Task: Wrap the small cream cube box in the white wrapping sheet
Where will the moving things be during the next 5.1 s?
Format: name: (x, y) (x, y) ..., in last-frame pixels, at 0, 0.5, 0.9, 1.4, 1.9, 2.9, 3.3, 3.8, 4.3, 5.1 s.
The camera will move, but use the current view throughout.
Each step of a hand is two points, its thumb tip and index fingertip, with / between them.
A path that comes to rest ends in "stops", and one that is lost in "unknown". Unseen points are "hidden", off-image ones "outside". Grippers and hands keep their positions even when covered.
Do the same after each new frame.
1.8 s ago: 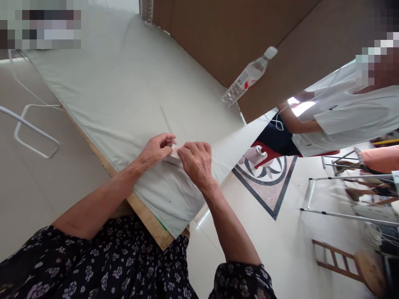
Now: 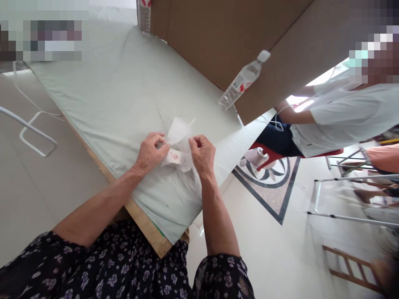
small cream cube box: (175, 157) (175, 157) (175, 157) (175, 157) (213, 145) (217, 145) (214, 144) (172, 150) stops
white wrapping sheet: (178, 145) (175, 140) (182, 142) (174, 146) (170, 150) (172, 148) (172, 148) (172, 148) (172, 148) (171, 144)
left hand: (166, 145)/(165, 147) (144, 136)/(144, 129) (174, 145)/(177, 138) (161, 163)/(161, 148) (160, 168)/(158, 154) (164, 166)/(165, 148) (164, 166)/(164, 143) (163, 165)/(163, 141) (163, 165)/(163, 141) (163, 155)/(160, 153)
right hand: (191, 138)/(191, 144) (201, 137)/(201, 137) (187, 138)/(183, 135) (177, 159)/(176, 148) (211, 146)/(221, 135) (196, 153)/(197, 147) (207, 143)/(214, 135) (168, 157)/(168, 140) (167, 157)/(169, 139) (180, 152)/(180, 155)

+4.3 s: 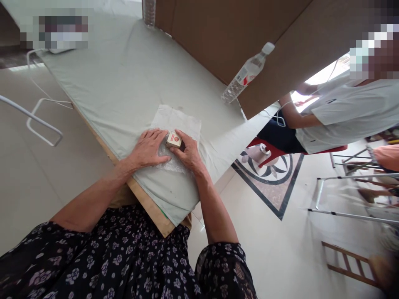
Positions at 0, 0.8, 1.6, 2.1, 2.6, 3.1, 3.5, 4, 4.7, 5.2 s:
small cream cube box: (174, 140) (176, 140) (176, 144) (171, 146) hidden hidden hidden hidden (183, 148) (181, 146)
white wrapping sheet: (175, 138) (176, 135) (177, 133) (176, 134) (173, 133) (176, 131) (181, 131) (183, 133) (185, 138) (184, 134)
left hand: (168, 156)/(168, 132) (168, 145)/(165, 143) (175, 140)/(169, 142) (169, 141)/(164, 139) (156, 139)/(147, 131) (160, 140)/(153, 142) (165, 137)/(161, 137) (168, 144)/(173, 140) (174, 147)/(178, 146) (175, 148)/(178, 147)
right hand: (172, 148)/(173, 131) (185, 143)/(184, 146) (184, 140)/(184, 142) (174, 148)/(171, 146) (171, 147)/(169, 144) (169, 146)/(169, 145) (170, 145)/(170, 142) (178, 145)/(173, 147) (190, 150)/(201, 142) (189, 144)/(199, 129)

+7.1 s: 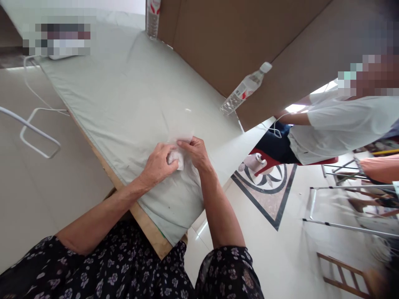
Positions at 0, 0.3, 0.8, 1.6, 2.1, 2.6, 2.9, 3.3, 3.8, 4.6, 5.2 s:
left hand: (174, 160)/(176, 148) (175, 160)/(171, 139) (167, 166)/(174, 146) (175, 163)/(178, 138) (177, 157)/(176, 140) (174, 156)/(173, 138) (175, 157)/(174, 139) (174, 155)/(174, 141) (171, 154)/(171, 141) (167, 152)/(165, 133) (169, 160)/(169, 133)
right hand: (177, 141)/(179, 145) (179, 158)/(174, 158) (177, 158)/(177, 156) (183, 154)/(181, 156) (181, 156)/(177, 154) (180, 149)/(178, 150) (178, 145)/(179, 148) (174, 160)/(171, 158) (170, 166)/(172, 153) (177, 158)/(182, 143) (187, 157)/(187, 150)

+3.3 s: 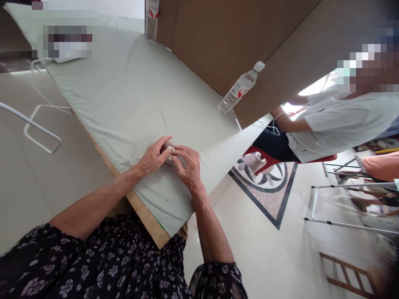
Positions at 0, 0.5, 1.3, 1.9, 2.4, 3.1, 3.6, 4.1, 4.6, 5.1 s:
white wrapping sheet: (170, 154) (170, 154) (173, 149) (173, 150) (171, 148) (178, 147) (177, 148) (178, 149) (177, 151) (175, 145)
left hand: (173, 151)/(173, 139) (170, 151)/(170, 139) (166, 149)/(164, 131) (168, 157)/(168, 132) (167, 155)/(170, 132) (176, 159)/(174, 132) (174, 153)/(175, 139) (175, 150)/(168, 140) (179, 146)/(175, 139) (151, 128)/(149, 131)
right hand: (172, 157)/(170, 155) (169, 162)/(171, 151) (175, 155)/(180, 140) (185, 154)/(185, 147) (175, 146)/(172, 148) (188, 113)/(186, 118) (184, 135)/(188, 136) (193, 144)/(191, 150) (184, 140)/(188, 140) (200, 138)/(200, 146)

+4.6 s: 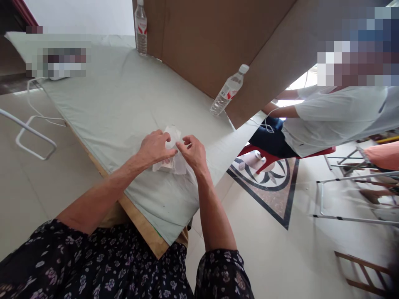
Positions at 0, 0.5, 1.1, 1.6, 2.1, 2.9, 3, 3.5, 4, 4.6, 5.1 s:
small cream cube box: (168, 163) (168, 163) (168, 163) (168, 163) (170, 158) (211, 150) (211, 150) (211, 150) (211, 150) (208, 150) (160, 154)
white wrapping sheet: (171, 154) (169, 149) (168, 147) (173, 157) (168, 158) (165, 158) (161, 154) stops
left hand: (173, 149)/(169, 143) (144, 134)/(143, 137) (156, 151)/(158, 136) (155, 151)/(156, 150) (147, 160)/(148, 152) (150, 142)/(152, 141) (144, 139)/(146, 135) (155, 163)/(159, 150) (152, 169)/(154, 148) (151, 171)/(154, 146) (151, 171)/(154, 144)
right hand: (178, 143)/(181, 143) (193, 140)/(194, 148) (180, 147)/(182, 142) (165, 192)/(169, 196) (171, 160)/(172, 148) (166, 170)/(170, 156) (165, 168)/(169, 154) (165, 167)/(168, 155) (172, 169)/(175, 159) (206, 150)/(212, 143) (162, 159)/(157, 147)

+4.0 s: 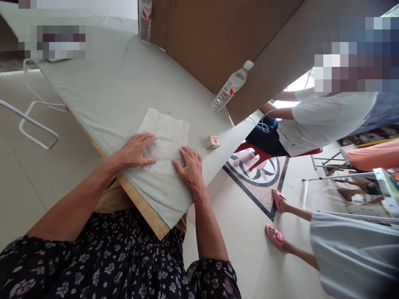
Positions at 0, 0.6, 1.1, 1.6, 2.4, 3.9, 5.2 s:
small cream cube box: (212, 143) (209, 144) (163, 145) (162, 144) (163, 146) (165, 148) hidden
left hand: (155, 159)/(157, 139) (154, 161)/(157, 138) (154, 161)/(157, 135) (154, 161)/(157, 135) (147, 175)/(154, 154) (165, 144)/(160, 145) (149, 144)/(141, 138)
right hand: (174, 160)/(177, 151) (207, 144)/(213, 137) (165, 150)/(160, 138) (167, 152)/(159, 140) (166, 165)/(162, 166) (174, 142)/(174, 142) (156, 150)/(157, 148)

